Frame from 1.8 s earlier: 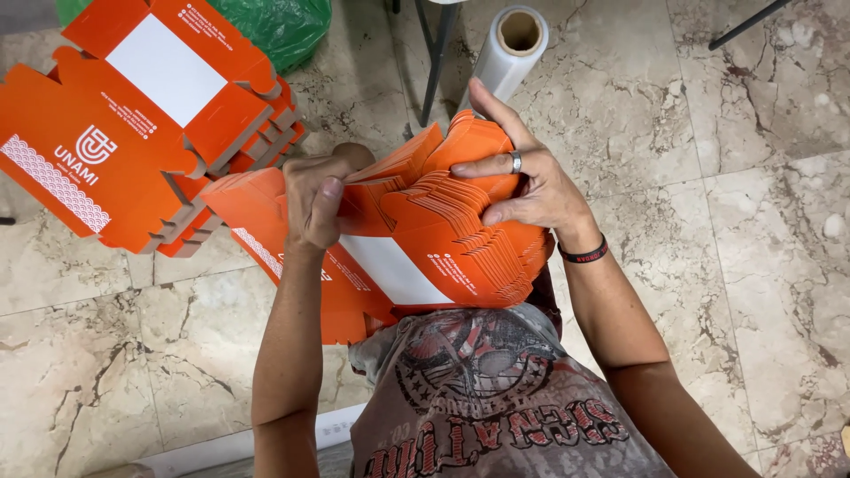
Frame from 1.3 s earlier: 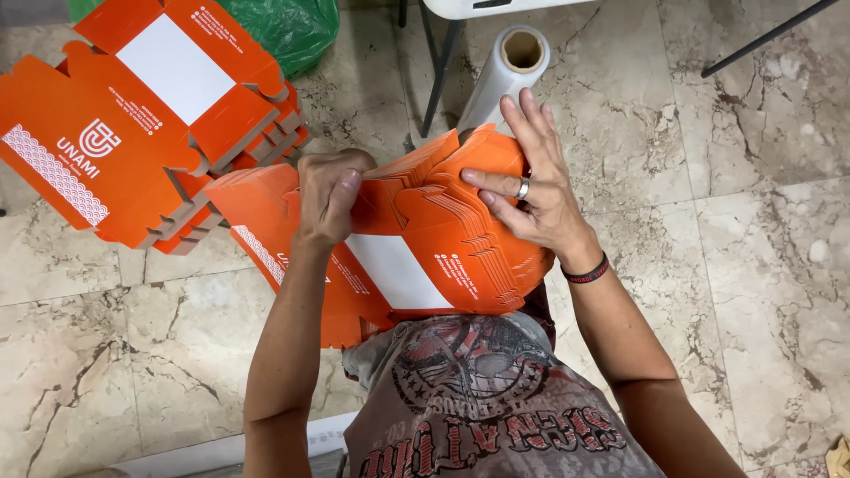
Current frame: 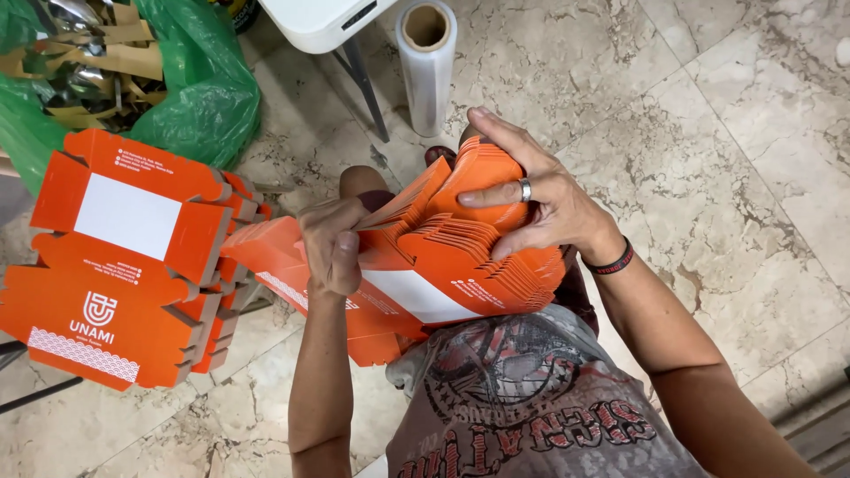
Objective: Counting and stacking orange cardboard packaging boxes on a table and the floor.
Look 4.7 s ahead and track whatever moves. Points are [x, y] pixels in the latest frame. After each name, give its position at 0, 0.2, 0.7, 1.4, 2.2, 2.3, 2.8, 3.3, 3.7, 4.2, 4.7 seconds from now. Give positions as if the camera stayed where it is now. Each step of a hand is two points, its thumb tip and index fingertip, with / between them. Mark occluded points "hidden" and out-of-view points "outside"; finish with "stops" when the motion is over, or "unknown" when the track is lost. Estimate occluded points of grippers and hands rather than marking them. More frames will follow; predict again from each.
first bundle of flat orange boxes: [405, 266] [404, 270] [403, 271] [409, 269] [414, 268] [414, 270] [420, 271] [426, 241] [431, 247] [430, 235] [433, 227]
left hand: [348, 231]/[353, 244] [348, 237]/[350, 250] [351, 236]/[350, 248] [356, 240]/[356, 248] [368, 241]/[360, 250] [368, 240]/[363, 247] [378, 239]/[370, 249] [424, 116]/[415, 161] [465, 130]/[451, 135] [480, 158]/[472, 123] [474, 154]/[471, 142]
right hand: [489, 256]/[466, 200] [489, 256]/[465, 204] [481, 222]/[462, 217] [484, 261]/[463, 214] [482, 233]/[473, 216] [482, 235]/[477, 223] [491, 254]/[484, 233] [516, 180]/[521, 177] [506, 163]/[512, 160] [512, 156]/[515, 155] [516, 146]/[508, 143]

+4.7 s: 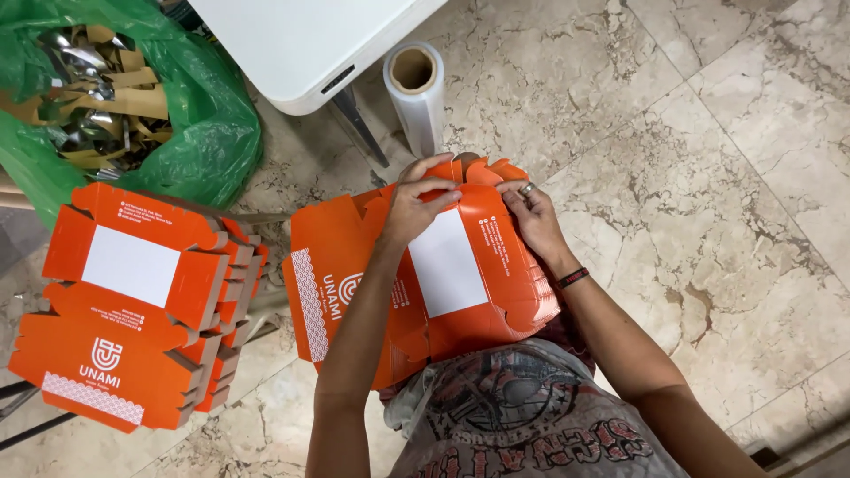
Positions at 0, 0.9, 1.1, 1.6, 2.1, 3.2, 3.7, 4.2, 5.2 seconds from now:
first bundle of flat orange boxes: [422, 272] [416, 268] [418, 267] [413, 267] [413, 266] [417, 265] [413, 265] [458, 264] [419, 279]
left hand: [461, 199]/[458, 188] outside outside outside outside outside unknown
right hand: [504, 190]/[495, 187] [486, 201]/[488, 168] [486, 198]/[487, 166] [486, 196]/[489, 165] [486, 198]/[490, 166] [486, 195]/[482, 167] [485, 191]/[501, 146] [505, 163]/[496, 150] [511, 201]/[550, 180]

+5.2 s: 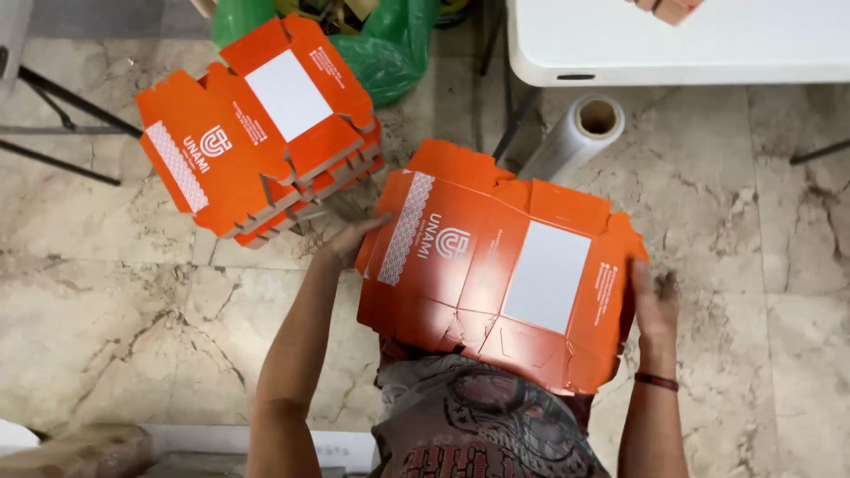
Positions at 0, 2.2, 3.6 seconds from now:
first bundle of flat orange boxes: [498, 266] [569, 243] [258, 113]
left hand: [394, 206]/[399, 216] [432, 224]/[427, 208] [185, 159]/[162, 169]
right hand: [625, 258]/[655, 269] [674, 272]/[653, 282] [334, 60]/[356, 57]

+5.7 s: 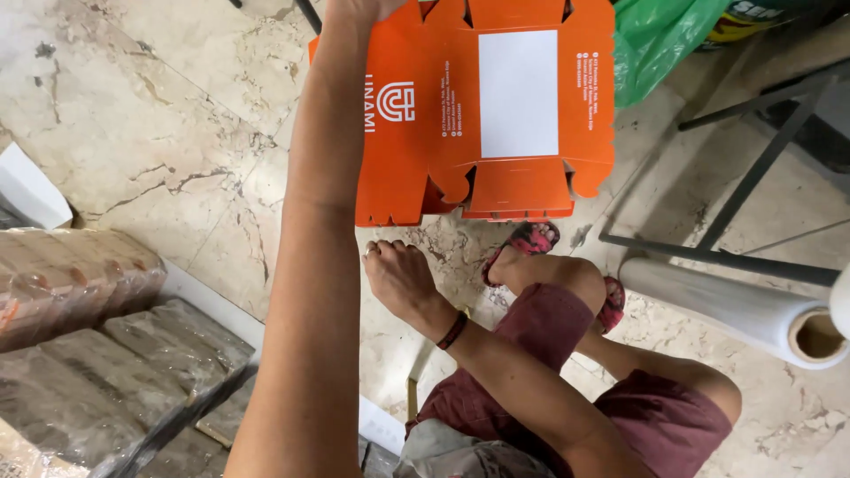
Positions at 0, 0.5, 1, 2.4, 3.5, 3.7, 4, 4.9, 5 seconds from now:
first bundle of flat orange boxes: hidden [464, 104] [464, 116] [465, 128] [451, 116] stops
right hand: [370, 264]/[375, 260] [359, 233]/[376, 250] [566, 221]/[580, 224] [584, 215]/[600, 215] [715, 413]/[709, 404] outside outside outside outside

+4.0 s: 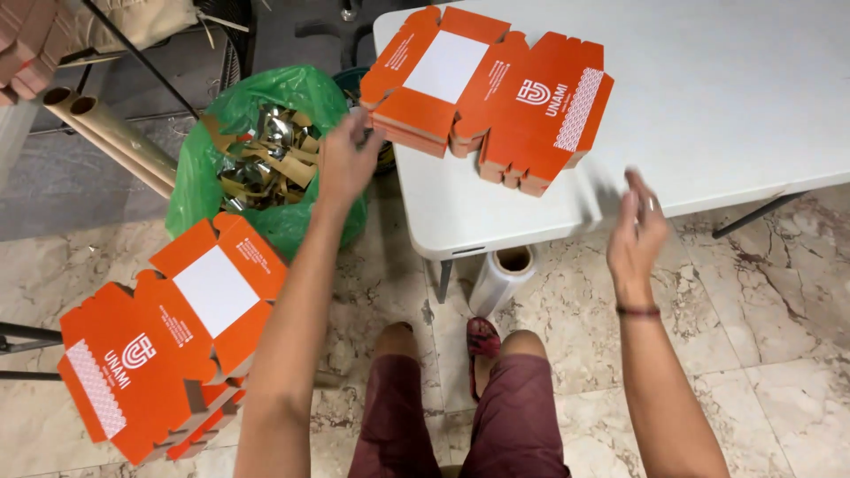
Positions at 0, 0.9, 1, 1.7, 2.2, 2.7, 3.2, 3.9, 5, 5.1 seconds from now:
second bundle of flat orange boxes: [489, 96] [492, 94] [493, 94] [493, 93] [494, 93] [493, 90] [496, 98] [536, 106] [522, 135] [512, 182]
left hand: [381, 133]/[364, 111] [414, 70]/[381, 52] [413, 70]/[382, 51] [413, 72]/[384, 54] [415, 71]/[384, 48] [417, 60]/[390, 44] [415, 51]/[406, 59] [393, 149]/[380, 128] [400, 168]/[379, 163] [383, 210]/[365, 211]
right hand: [628, 191]/[630, 173] [580, 131]/[606, 122] [579, 130]/[606, 122] [578, 131]/[606, 122] [579, 133]/[607, 120] [580, 132]/[607, 120] [599, 142]/[619, 123] [681, 132]/[693, 130] [667, 114]/[674, 128] [682, 178]/[694, 184]

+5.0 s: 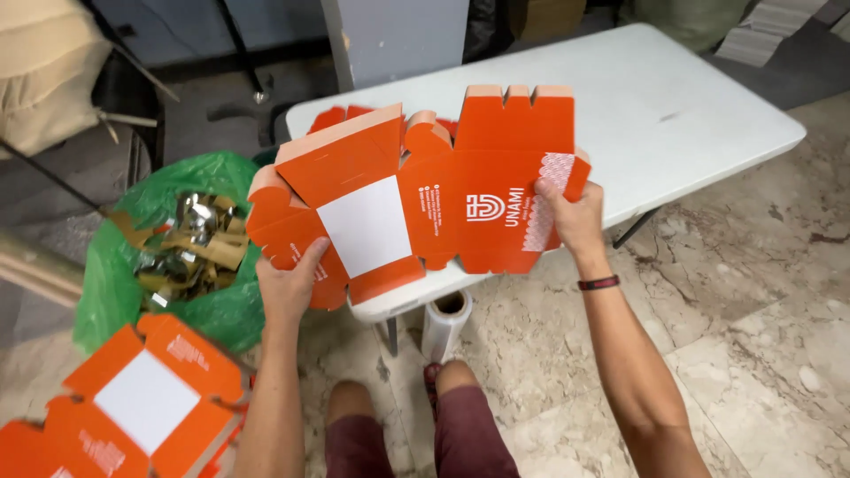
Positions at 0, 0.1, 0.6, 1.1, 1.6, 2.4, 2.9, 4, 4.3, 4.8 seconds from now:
second bundle of flat orange boxes: [425, 199] [425, 237] [430, 471] [417, 460] [399, 477] outside outside outside outside outside
left hand: [327, 241]/[307, 239] [318, 280]/[300, 285] [338, 470]/outside [333, 454]/[333, 443] outside/[299, 470] [361, 416]/[360, 438] [338, 432]/[344, 469] outside outside outside
right hand: [528, 170]/[537, 178] [552, 214]/[562, 217] [502, 420]/[529, 440] [435, 364]/[448, 358] [422, 371]/[454, 368] [371, 462]/[423, 441] outside/[428, 475] outside outside outside

